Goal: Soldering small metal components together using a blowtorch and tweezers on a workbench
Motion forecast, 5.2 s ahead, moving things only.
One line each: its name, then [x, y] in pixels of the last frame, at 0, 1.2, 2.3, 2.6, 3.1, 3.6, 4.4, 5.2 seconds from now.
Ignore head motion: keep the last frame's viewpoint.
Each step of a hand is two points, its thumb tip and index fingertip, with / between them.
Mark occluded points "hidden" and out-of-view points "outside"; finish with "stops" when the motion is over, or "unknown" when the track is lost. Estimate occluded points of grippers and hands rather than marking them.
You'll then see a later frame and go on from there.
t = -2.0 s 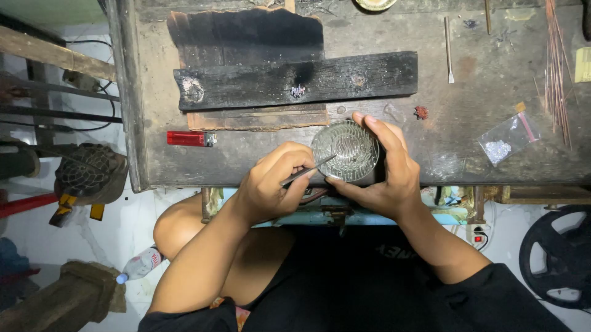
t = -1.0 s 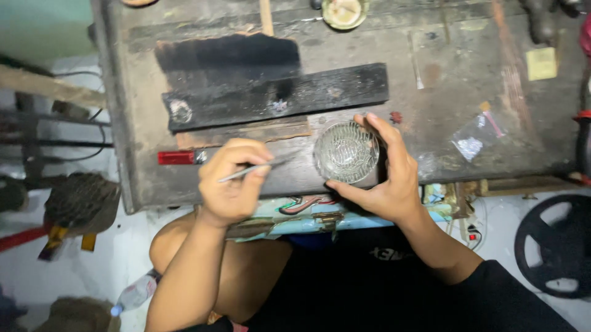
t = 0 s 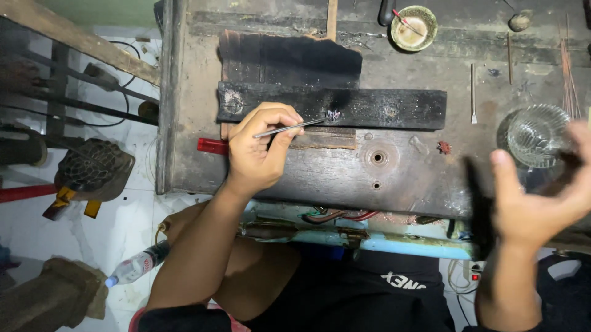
steel tweezers: [289, 128] [291, 128] [293, 128] [293, 128] [295, 129] [290, 132] [327, 175] [327, 175]
left hand: [294, 123]/[294, 127] [293, 120]/[296, 121] [296, 120]/[299, 121] [296, 120]/[299, 121] [292, 122]/[296, 123] [282, 127]/[284, 126] outside [140, 265]/[147, 253]
right hand: [502, 148]/[572, 129] [287, 202]/[303, 140] [287, 202]/[305, 141] [288, 202]/[305, 141] [288, 204]/[305, 142] [287, 202]/[302, 149] [327, 267]/[341, 274] [226, 323]/[212, 269]

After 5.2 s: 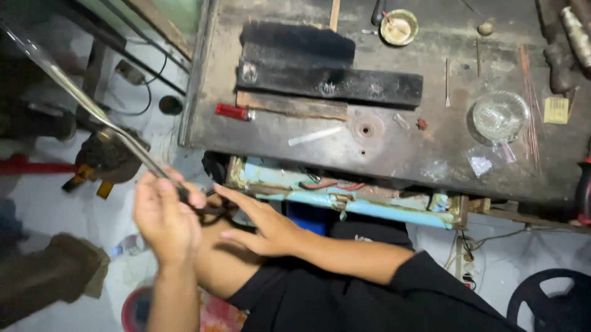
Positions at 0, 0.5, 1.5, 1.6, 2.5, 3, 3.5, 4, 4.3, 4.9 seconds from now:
steel tweezers: [316, 136] [316, 136] [316, 136] [316, 136] [316, 136] [316, 136] [385, 121] [356, 108] stops
bent-neck metal blowtorch: [115, 131] [271, 162] [354, 165] [354, 166] [305, 147] [294, 144] stops
red lighter: [235, 113] [235, 113] [317, 150] [330, 144] [249, 117] stops
left hand: [159, 179]/[165, 174] [280, 195]/[291, 190] [305, 134]/[331, 147] [323, 116]/[337, 156] [296, 189]/[295, 178] [291, 186]/[286, 173] [288, 185]/[286, 177] stops
right hand: [222, 234]/[216, 188] [298, 206]/[288, 195] [335, 229]/[358, 194] [332, 232]/[358, 196] [294, 223]/[304, 180] [305, 170]/[306, 146] [383, 145]/[386, 134] [360, 120]/[362, 113] stops

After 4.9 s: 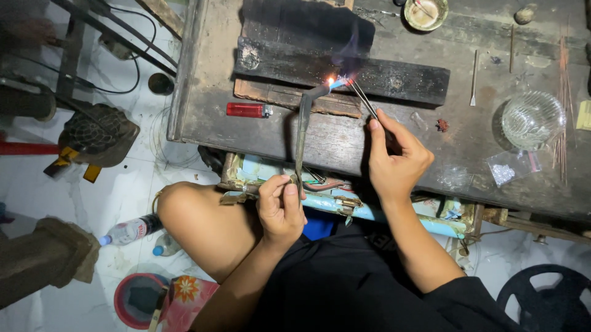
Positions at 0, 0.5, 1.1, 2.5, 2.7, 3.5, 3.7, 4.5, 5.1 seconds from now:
steel tweezers: [368, 105] [385, 101] [370, 101] [368, 100] [367, 100] [364, 99] [364, 99] [360, 97] [359, 97]
right hand: [375, 119]/[377, 112] [391, 114]/[392, 105] [385, 113]/[388, 106] [381, 112]/[384, 105] stops

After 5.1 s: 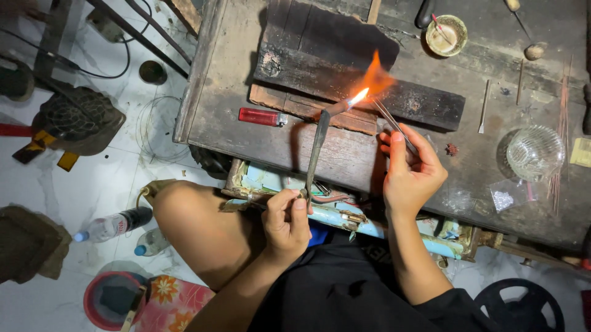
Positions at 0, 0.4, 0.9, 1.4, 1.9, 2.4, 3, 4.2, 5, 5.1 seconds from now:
bent-neck metal blowtorch: [315, 155] [315, 156] [316, 156] [316, 156] [316, 156] [317, 156] [316, 152] [325, 146] stops

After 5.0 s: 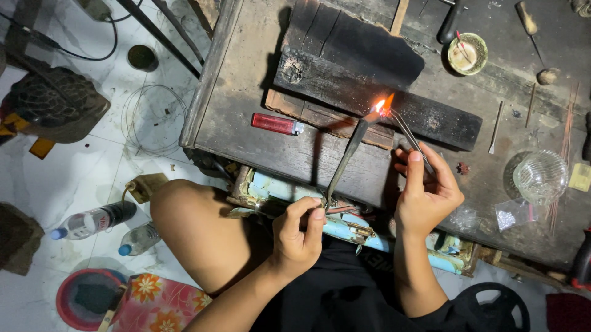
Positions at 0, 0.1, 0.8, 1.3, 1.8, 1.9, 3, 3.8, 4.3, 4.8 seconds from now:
bent-neck metal blowtorch: [344, 162] [344, 163] [343, 163] [344, 163] [344, 163] [344, 162] [341, 162] [343, 162] [331, 155] [343, 153]
left hand: [320, 214]/[317, 201] [319, 213]/[317, 201] [319, 214]/[317, 202] [318, 213]/[318, 202] [320, 213]/[317, 202] [320, 213]/[318, 201] [317, 209]/[316, 200] [318, 209]/[318, 201] [311, 206]/[312, 196] [316, 206]/[315, 195]

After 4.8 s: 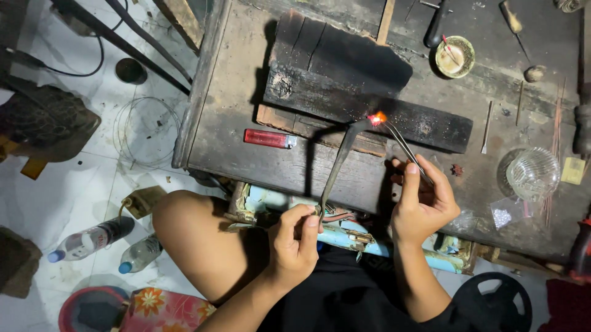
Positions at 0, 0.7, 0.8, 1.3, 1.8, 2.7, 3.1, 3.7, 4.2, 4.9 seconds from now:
steel tweezers: [406, 149] [412, 153] [415, 155] [451, 158] [427, 177] [375, 91] [393, 94] [389, 96] [408, 158] [506, 209]
bent-neck metal blowtorch: [337, 165] [335, 173] [337, 174] [62, 2] hidden hidden hidden hidden hidden hidden
small spiky metal jewelry piece: [376, 120] [376, 120] [376, 120] [376, 120] [376, 120] [376, 120] [376, 120] [373, 124] [409, 124] [480, 164]
left hand: [313, 220]/[312, 209] [315, 220]/[315, 211] [316, 220]/[316, 212] [73, 8]/[76, 4] [165, 86]/[167, 79] [343, 63]/[375, 74] [368, 63]/[390, 76] [373, 75]/[379, 83] [393, 179]/[394, 179] [485, 237]/[486, 243]
right hand: [413, 164]/[415, 158] [415, 168]/[421, 164] [418, 170]/[424, 165] [442, 181]/[445, 179] [418, 190]/[423, 204] [357, 245]/[362, 243] [358, 246]/[365, 249] [362, 245]/[366, 249] [368, 248]/[372, 255] [444, 265]/[451, 239]

